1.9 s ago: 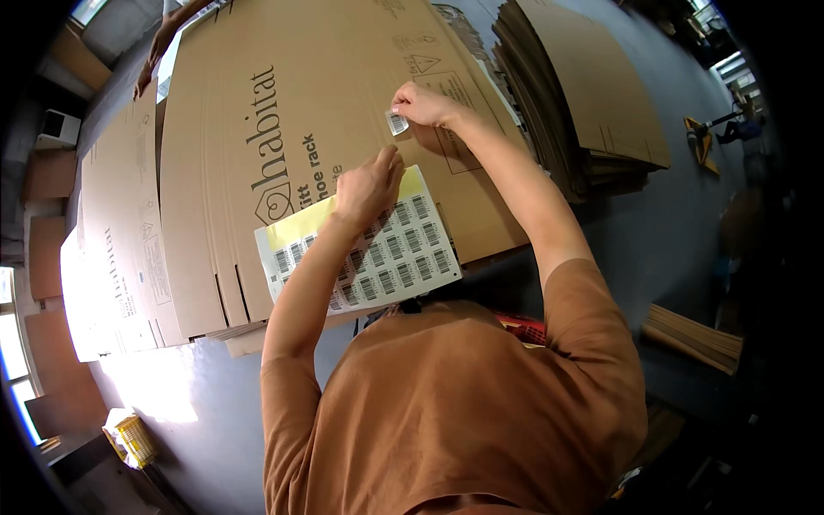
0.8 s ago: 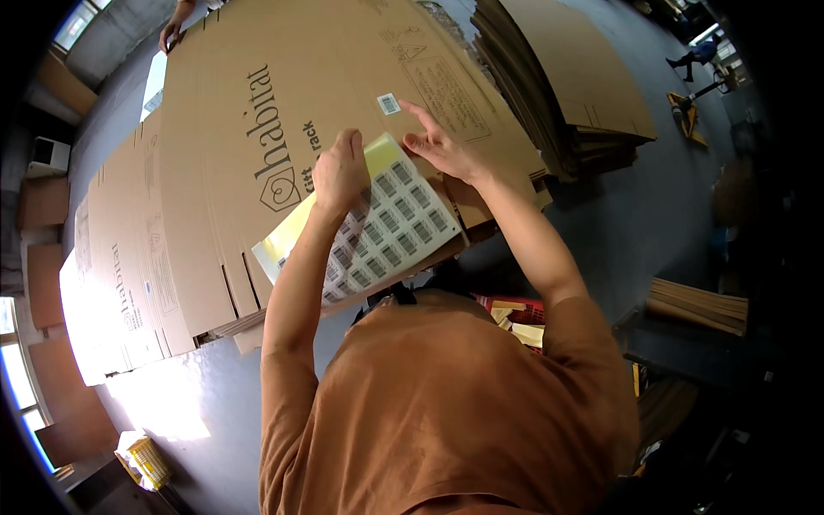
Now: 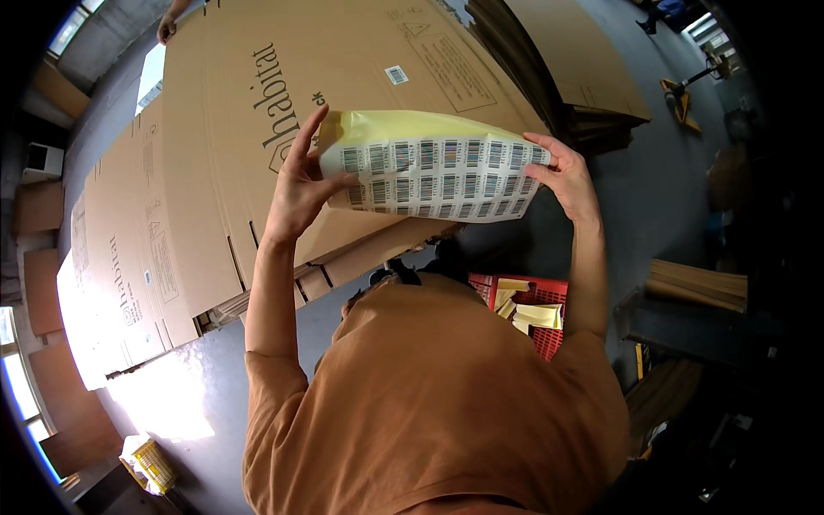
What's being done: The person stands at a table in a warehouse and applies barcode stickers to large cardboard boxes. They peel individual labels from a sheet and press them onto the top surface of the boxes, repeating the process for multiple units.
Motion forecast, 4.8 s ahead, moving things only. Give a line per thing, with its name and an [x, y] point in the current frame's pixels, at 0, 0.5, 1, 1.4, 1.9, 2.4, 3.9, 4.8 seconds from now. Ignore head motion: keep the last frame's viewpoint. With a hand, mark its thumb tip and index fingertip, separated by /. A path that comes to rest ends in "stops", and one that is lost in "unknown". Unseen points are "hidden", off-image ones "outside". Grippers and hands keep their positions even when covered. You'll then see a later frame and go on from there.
barcode label sheet with yellow backing: [434, 167] [455, 192] [478, 235] [453, 247] [447, 252] [431, 256] [481, 191] [483, 181]
white barcode sticker: [350, 158] [378, 186] [413, 202] [427, 205] [439, 147] [384, 181] hidden hidden
white barcode sticker: hidden hidden hidden hidden [412, 220] [422, 231] [456, 154] [417, 78]
white barcode sticker: hidden hidden hidden hidden [429, 224] hidden hidden [443, 68]
left hand: [354, 179]/[323, 109] [372, 201]/[377, 148] [396, 192]/[392, 190] [418, 190]/[414, 194] [386, 201]/[376, 208] [395, 217]/[389, 209] [410, 148]/[402, 161] [437, 113]/[427, 111]
right hand: [526, 169]/[523, 136] [549, 198]/[548, 179] [562, 227]/[562, 228] [442, 196]/[443, 178] [449, 145]/[446, 146] [391, 175]/[396, 182] [461, 153]/[460, 147] [412, 76]/[414, 70]

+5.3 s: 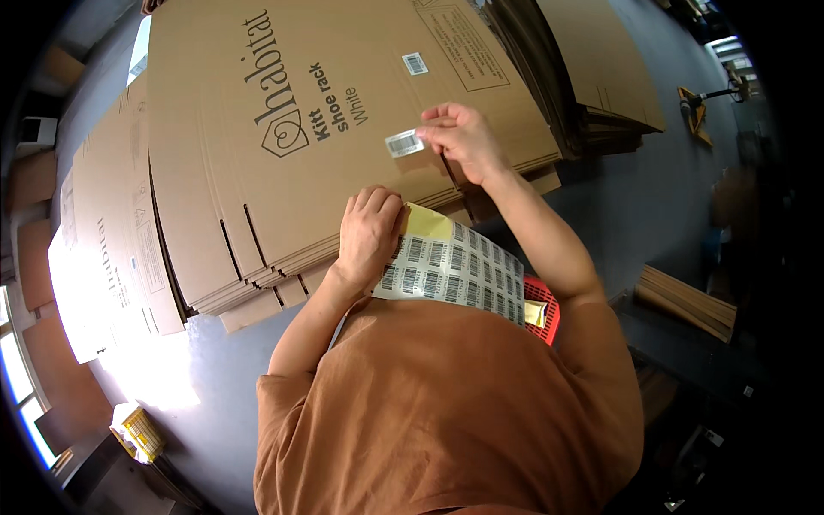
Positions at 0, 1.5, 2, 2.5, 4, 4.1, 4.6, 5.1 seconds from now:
barcode label sheet with yellow backing: [447, 261] [458, 222] [459, 177] [438, 172] [416, 249] [417, 247] [421, 238] [398, 241]
white barcode sticker: [404, 143] [167, 301] hidden hidden hidden hidden hidden hidden
white barcode sticker: [460, 233] [453, 195] [450, 157] [430, 65] [410, 66] stops
white barcode sticker: hidden hidden hidden hidden [384, 164] [386, 164] [382, 166] [178, 278]
white barcode sticker: hidden hidden hidden [462, 126] [446, 220] [445, 220] [453, 216] [428, 212]
white barcode sticker: hidden hidden hidden [478, 124] hidden hidden [471, 215] hidden
left hand: [406, 211]/[400, 205] [436, 171]/[436, 145] [424, 132]/[412, 108] [401, 126]/[393, 114] [399, 203]/[391, 185] [401, 200]/[387, 173] [408, 185]/[393, 160] [359, 191]/[353, 192]
right hand: [419, 132]/[422, 118] [469, 198]/[464, 187] [469, 156]/[462, 143] [440, 52]/[441, 54] [395, 151]/[398, 131] [395, 150]/[398, 130] [389, 92]/[403, 55] [441, 210]/[429, 184]

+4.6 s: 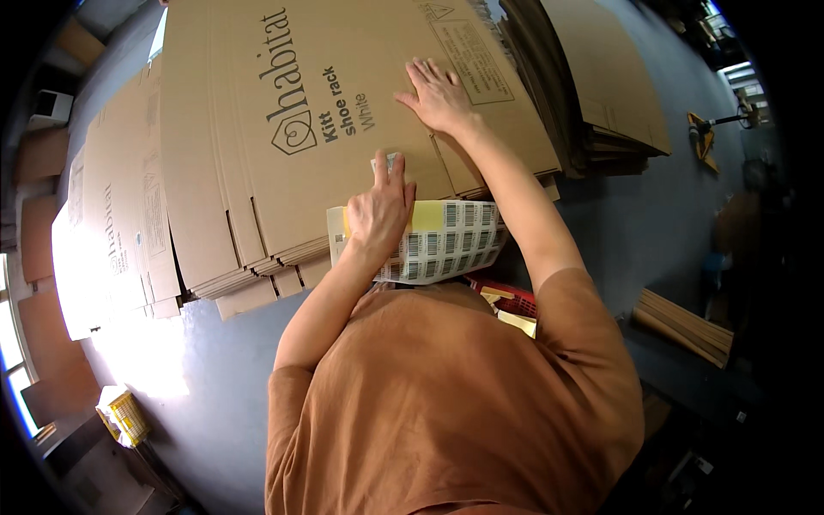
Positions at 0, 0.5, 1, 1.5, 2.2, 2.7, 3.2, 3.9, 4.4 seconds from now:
barcode label sheet with yellow backing: [420, 238] [396, 237] [404, 223] [415, 206] [414, 183] [420, 184] [391, 261] [391, 256] [384, 237]
white barcode sticker: [385, 164] [179, 254] hidden hidden hidden hidden hidden hidden hidden
white barcode sticker: [451, 215] [425, 206] [434, 192] [448, 168] [427, 75] stops
white barcode sticker: [469, 215] hidden hidden hidden [450, 77] [446, 73] [398, 164] [397, 171] [238, 209]
white barcode sticker: hidden hidden hidden hidden [473, 148] [480, 152] [443, 223] [445, 216] [433, 195]
white barcode sticker: hidden hidden hidden hidden [492, 147] [499, 151] [462, 221] [465, 214] hidden
left hand: [410, 185]/[397, 160] [361, 185]/[355, 186] [395, 169]/[395, 158] [413, 148]/[408, 144] [426, 123]/[420, 92] [445, 128]/[439, 103] [394, 210]/[386, 203] [399, 195]/[392, 177] [414, 173]/[410, 165]
right hand: [397, 95]/[412, 60] [439, 209]/[429, 183] [444, 177]/[442, 169] [447, 163]/[450, 158] [423, 70]/[423, 70] [424, 60]/[442, 46] [410, 156]/[415, 143] [418, 152]/[429, 145] [446, 198]/[440, 187]

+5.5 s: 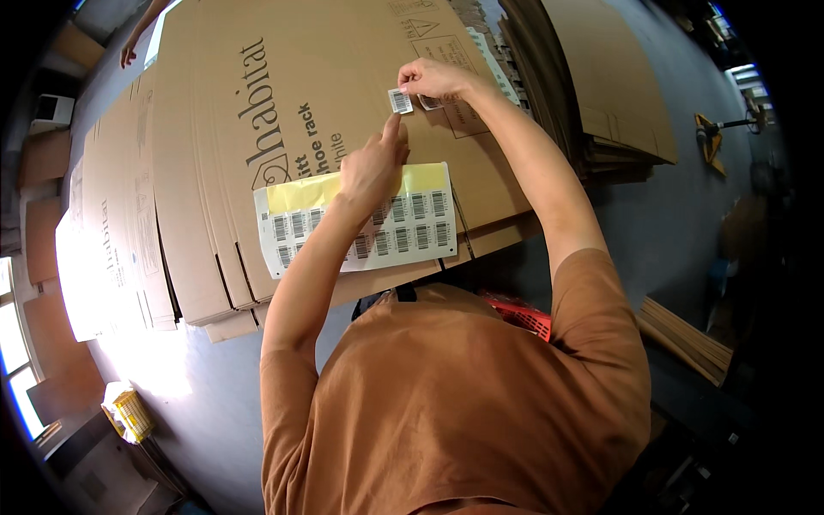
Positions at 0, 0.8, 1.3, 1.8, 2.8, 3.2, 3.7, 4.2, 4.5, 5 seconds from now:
barcode label sheet with yellow backing: [357, 219] [325, 286] [319, 300] [316, 298] [438, 243] [452, 249] [462, 253] [464, 236] [468, 214] [473, 239]
white barcode sticker: [431, 102] [416, 142] [373, 202] [370, 204] hidden hidden hidden hidden hidden hidden
white barcode sticker: hidden hidden hidden hidden hidden hidden [412, 235] [400, 216] [418, 166] [404, 109]
white barcode sticker: hidden hidden hidden hidden hidden hidden [433, 230] [423, 204] [418, 190] [440, 189]
white barcode sticker: hidden hidden hidden hidden hidden hidden hidden hidden [439, 190] [457, 202]
left hand: [404, 146]/[395, 122] [377, 232]/[370, 218] [373, 240]/[363, 212] [367, 232]/[352, 206] [350, 232]/[334, 181] [373, 237]/[371, 218] [404, 208]/[403, 218] [381, 180]/[385, 201] [382, 168]/[384, 185] [423, 162]/[411, 158]
right hand: [401, 93]/[404, 92] [428, 133]/[437, 102] [379, 192]/[392, 162] [404, 177]/[415, 155] [534, 253]/[544, 214] [541, 257]/[545, 235] [469, 220]/[478, 197] [428, 208]/[418, 197] [436, 153]/[433, 151] [404, 97]/[405, 97]

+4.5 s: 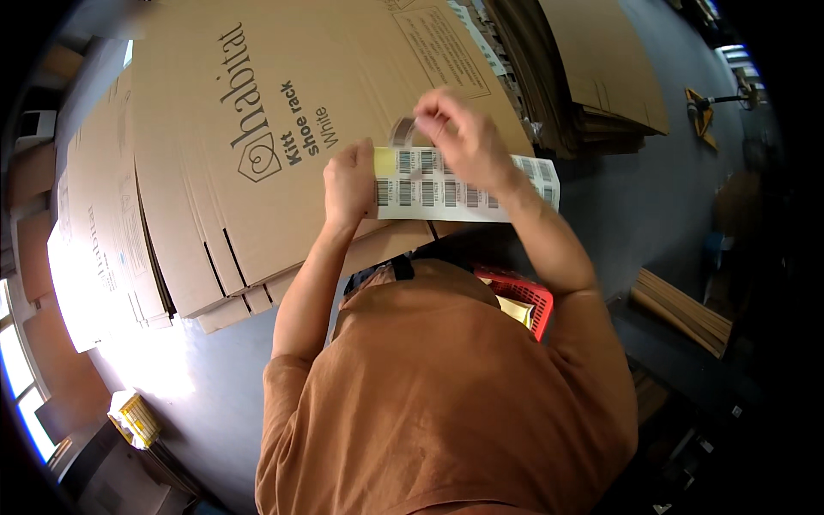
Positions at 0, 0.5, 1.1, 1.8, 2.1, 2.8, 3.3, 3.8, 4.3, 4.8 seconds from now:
barcode label sheet with yellow backing: [460, 184] [466, 209] [454, 205] [432, 226] [414, 265] [407, 260] [414, 251] [436, 221] [445, 204] [440, 198]
white barcode sticker: [403, 131] [387, 80] [387, 83] [387, 83] [387, 83] [387, 83] [387, 83] hidden hidden hidden
white barcode sticker: [406, 161] [429, 159] [421, 164] [387, 212] [373, 183] [353, 191] [240, 232] hidden hidden hidden
white barcode sticker: [427, 161] [447, 170] [439, 173] [419, 227] [408, 256] [398, 251] [396, 238] [401, 215] [403, 200] [409, 93]
left hand: [367, 142]/[370, 159] [410, 133]/[396, 130] [395, 137]/[390, 137] [356, 173]/[355, 182] [377, 228]/[368, 230] [363, 209]/[358, 207] [345, 203]/[331, 180] [379, 178]/[371, 159] [379, 163]/[372, 147] [379, 155]/[377, 148]
right hand: [422, 120]/[419, 119] [386, 70]/[387, 70] [390, 64]/[405, 48] [399, 198]/[401, 192] [382, 168]/[390, 168] [392, 155]/[413, 140] [428, 237]/[428, 225] [414, 206]/[406, 194] [407, 190]/[399, 178] [401, 75]/[403, 75]

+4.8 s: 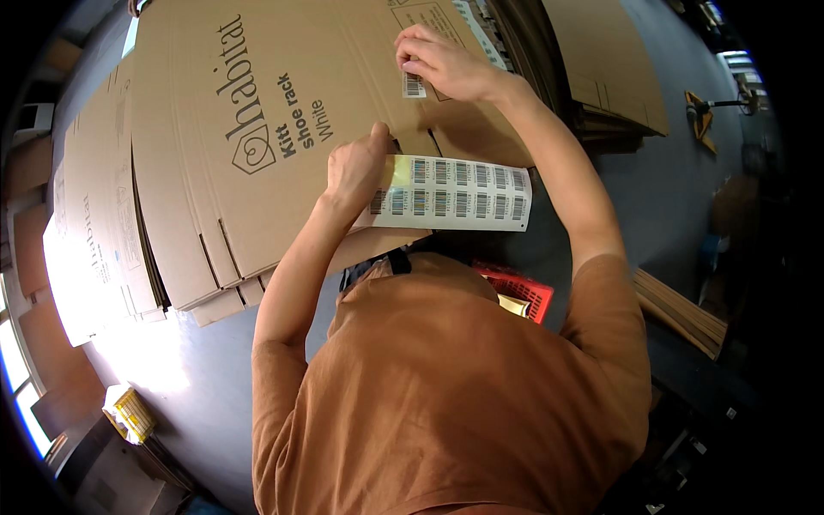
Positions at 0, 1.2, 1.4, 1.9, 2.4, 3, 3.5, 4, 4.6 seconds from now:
barcode label sheet with yellow backing: [440, 192] [429, 168] [424, 183] [418, 200] [410, 226] [403, 225] [393, 259] [400, 253] [394, 239]
white barcode sticker: [413, 85] [386, 78] stops
white barcode sticker: [420, 170] [411, 147] [407, 162] [399, 182] [397, 197] [423, 197] [358, 174] stops
white barcode sticker: hidden hidden hidden hidden hidden [403, 197] [406, 245] [405, 238] [405, 218]
left hand: [380, 147]/[378, 140] [381, 129]/[373, 126] [381, 141]/[367, 153] [379, 152]/[370, 169] [380, 174]/[371, 192] [358, 186]/[344, 201] [368, 220]/[356, 195] [365, 209]/[354, 197] [391, 191]/[373, 198]
right hand: [406, 66]/[407, 67] [394, 92]/[388, 62] [410, 144]/[401, 135] [418, 174]/[398, 159] [397, 195]/[385, 185] [427, 191]/[425, 188] [370, 160]/[375, 137] [396, 159]/[404, 141] [415, 212]/[408, 195]

